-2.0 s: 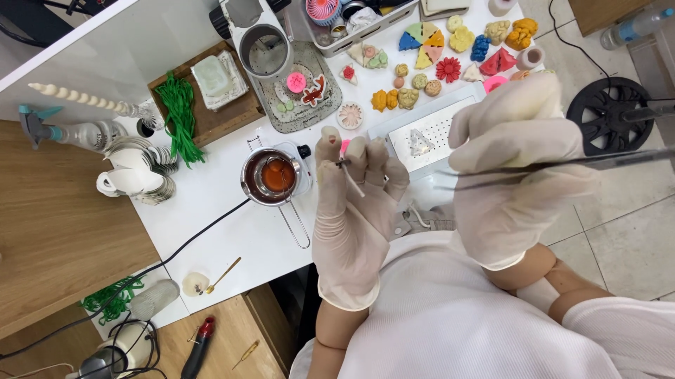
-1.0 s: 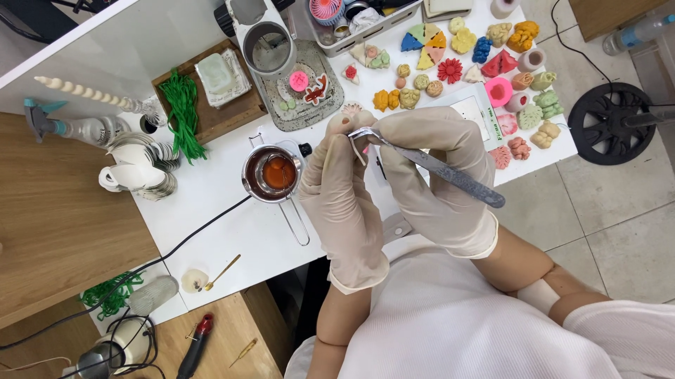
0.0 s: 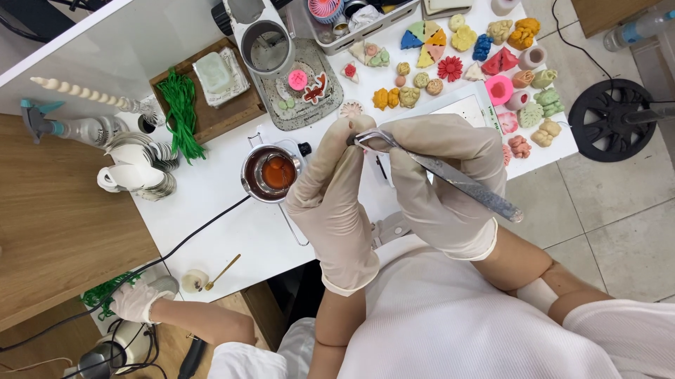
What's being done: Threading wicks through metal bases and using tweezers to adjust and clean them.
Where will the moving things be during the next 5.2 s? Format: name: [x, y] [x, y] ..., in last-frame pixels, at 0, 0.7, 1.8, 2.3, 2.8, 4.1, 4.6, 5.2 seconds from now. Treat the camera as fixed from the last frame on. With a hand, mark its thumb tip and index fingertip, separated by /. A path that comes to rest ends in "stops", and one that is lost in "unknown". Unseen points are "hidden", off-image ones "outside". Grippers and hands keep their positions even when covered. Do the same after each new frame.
curved metal tweezers: [441, 169] [435, 173] [408, 195] [420, 187] [401, 213] hidden [408, 235] [412, 197]
white wick with round metal base: [358, 140] [356, 139] [351, 141] [351, 155] [362, 193] hidden [372, 208] [354, 168]
left hand: [358, 153]/[339, 125] [362, 153]/[341, 125] [356, 157]/[337, 131] [353, 165]/[334, 144] [346, 204]/[354, 187] [381, 214]/[381, 179] [365, 206]/[380, 171] [334, 169]/[358, 133]
right hand: [395, 153]/[409, 140] [389, 154]/[389, 138] [366, 165]/[369, 168] [403, 200]/[407, 173] [399, 226]/[418, 223] [414, 259]/[417, 235] [396, 256]/[399, 236] [385, 220]/[397, 199]

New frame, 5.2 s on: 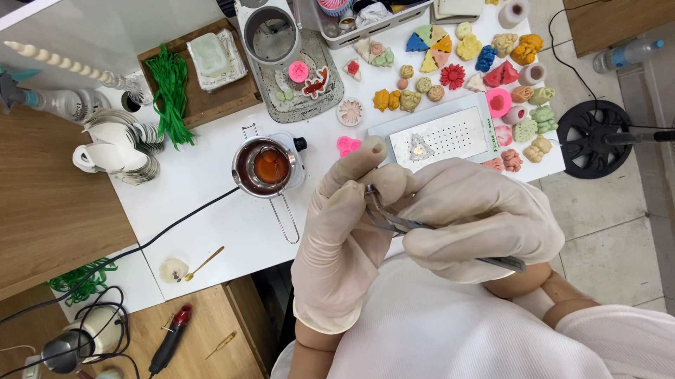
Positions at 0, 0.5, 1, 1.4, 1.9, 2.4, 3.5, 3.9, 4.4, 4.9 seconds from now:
curved metal tweezers: [435, 232] [430, 230] [432, 230] [437, 233] [436, 234] [438, 236] [441, 253] [429, 269] [415, 279] [436, 268]
white wick with round metal base: [370, 191] [368, 191] [373, 196] [376, 198] [380, 199] [383, 202] [385, 223] [385, 239] [401, 261] [398, 241]
left hand: [350, 192]/[376, 151] [353, 191]/[372, 158] [355, 198]/[378, 160] [358, 200]/[385, 159] [361, 200]/[380, 163] [362, 202]/[387, 166] [367, 222]/[395, 187] [371, 241]/[405, 210] [386, 268]/[414, 236] [398, 248]/[416, 210]
right hand: [400, 250]/[421, 234] [399, 242]/[415, 234] [398, 239]/[421, 236] [403, 248]/[429, 242] [404, 252]/[431, 242] [412, 255]/[440, 247] [410, 264]/[444, 263] [416, 301]/[441, 282] [425, 307]/[444, 299] [436, 300]/[450, 270]

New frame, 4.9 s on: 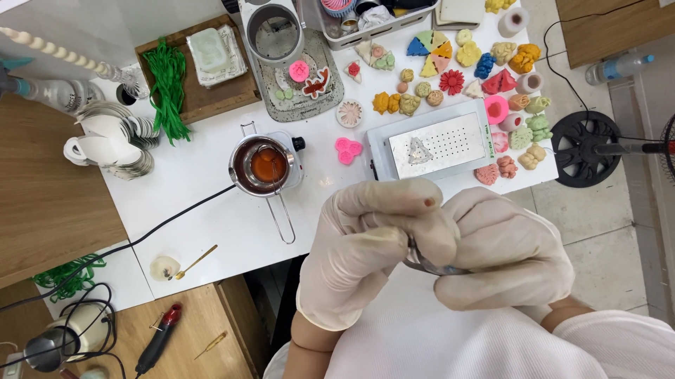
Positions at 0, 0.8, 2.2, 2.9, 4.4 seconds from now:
curved metal tweezers: [443, 271] [571, 152] [496, 193] [499, 192] [510, 179]
white wick with round metal base: [410, 242] [353, 171] [400, 178] [409, 175] [403, 168]
left hand: [411, 248]/[428, 211] [336, 165]/[357, 157] [394, 167]/[387, 144] [410, 185]/[400, 162] [408, 177]/[402, 152]
right hand: [441, 303]/[458, 273] [565, 175]/[543, 152] [416, 185]/[416, 173] [422, 174]/[431, 166] [426, 171]/[432, 149]

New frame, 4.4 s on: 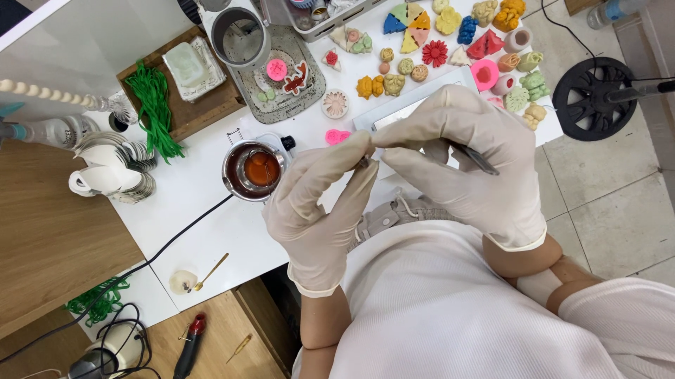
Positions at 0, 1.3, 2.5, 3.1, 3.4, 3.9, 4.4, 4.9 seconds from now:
curved metal tweezers: [472, 156] [437, 173] [437, 171] [455, 154] [455, 149] [445, 164] [437, 174] [444, 161]
white wick with round metal base: [366, 160] [377, 149] hidden [378, 152] [375, 146] [373, 143] hidden hidden
left hand: [375, 167]/[359, 144] [376, 158]/[366, 133] [368, 165]/[373, 130] [377, 156]/[369, 135] [373, 153]/[359, 126] [371, 151]/[360, 125] [375, 157]/[372, 129] [374, 148]/[363, 123]
right hand: [391, 159]/[390, 137] [383, 148]/[392, 138] [389, 147]/[392, 132] [393, 148]/[395, 141] [386, 154]/[383, 130] [379, 150]/[386, 127] [384, 152]/[391, 137] [385, 143]/[391, 132]

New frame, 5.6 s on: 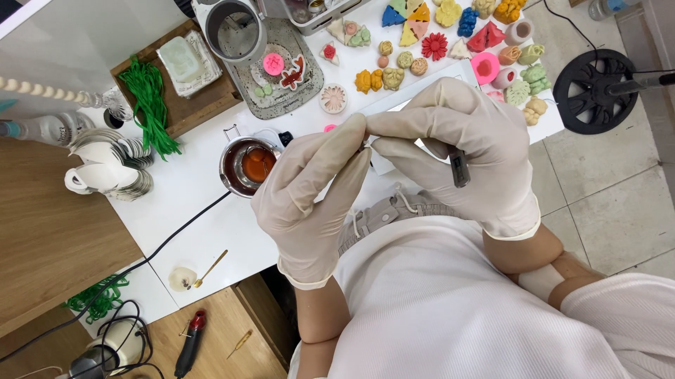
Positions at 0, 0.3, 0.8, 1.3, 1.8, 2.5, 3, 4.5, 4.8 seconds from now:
curved metal tweezers: [457, 162] [498, 158] [501, 164] [475, 171] [478, 171] [487, 163] [492, 163] stops
white wick with round metal base: [367, 143] [360, 156] [356, 176] [359, 160] [365, 155] stops
left hand: [366, 149]/[349, 123] [365, 162]/[349, 137] [348, 182]/[354, 148] [347, 164]/[353, 133] [352, 161]/[356, 134] [360, 168]/[356, 132] [372, 171]/[361, 137] [372, 169]/[365, 136] [371, 175]/[360, 146]
right hand: [380, 148]/[379, 117] [411, 121]/[388, 114] [424, 172]/[437, 130] [394, 181]/[397, 142] [391, 172]/[398, 140] [395, 170]/[402, 145] [396, 172]/[411, 143] [404, 166]/[410, 148] [408, 172]/[413, 149]

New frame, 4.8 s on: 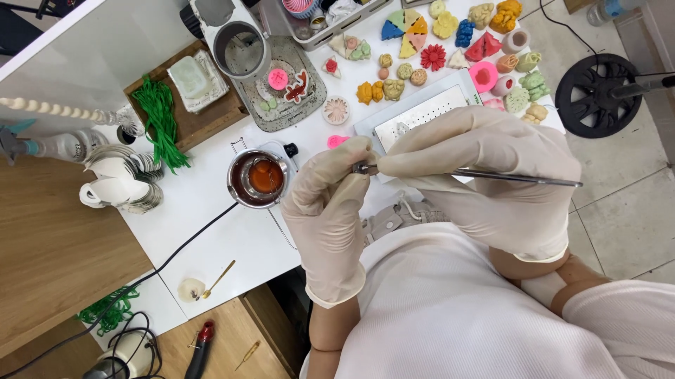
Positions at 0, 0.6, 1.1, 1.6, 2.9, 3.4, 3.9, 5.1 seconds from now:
curved metal tweezers: [477, 175] [479, 178] [481, 193] [462, 227] [476, 186] [479, 183] [465, 227] [487, 182]
white wick with round metal base: [362, 168] [364, 168] [363, 169] [363, 161] [365, 168] [369, 167] [367, 168] [376, 174]
left hand: [368, 184]/[356, 156] [369, 180]/[357, 157] [373, 178]/[360, 155] [371, 171]/[356, 149] [368, 175]/[360, 145] [377, 180]/[362, 147] [379, 178]/[356, 162] [395, 185]/[368, 152]
right hand: [399, 180]/[400, 158] [402, 183]/[404, 158] [405, 194]/[394, 170] [406, 181]/[382, 166] [396, 190]/[399, 169] [404, 183]/[406, 169] [389, 202]/[377, 178] [402, 182]/[412, 169]

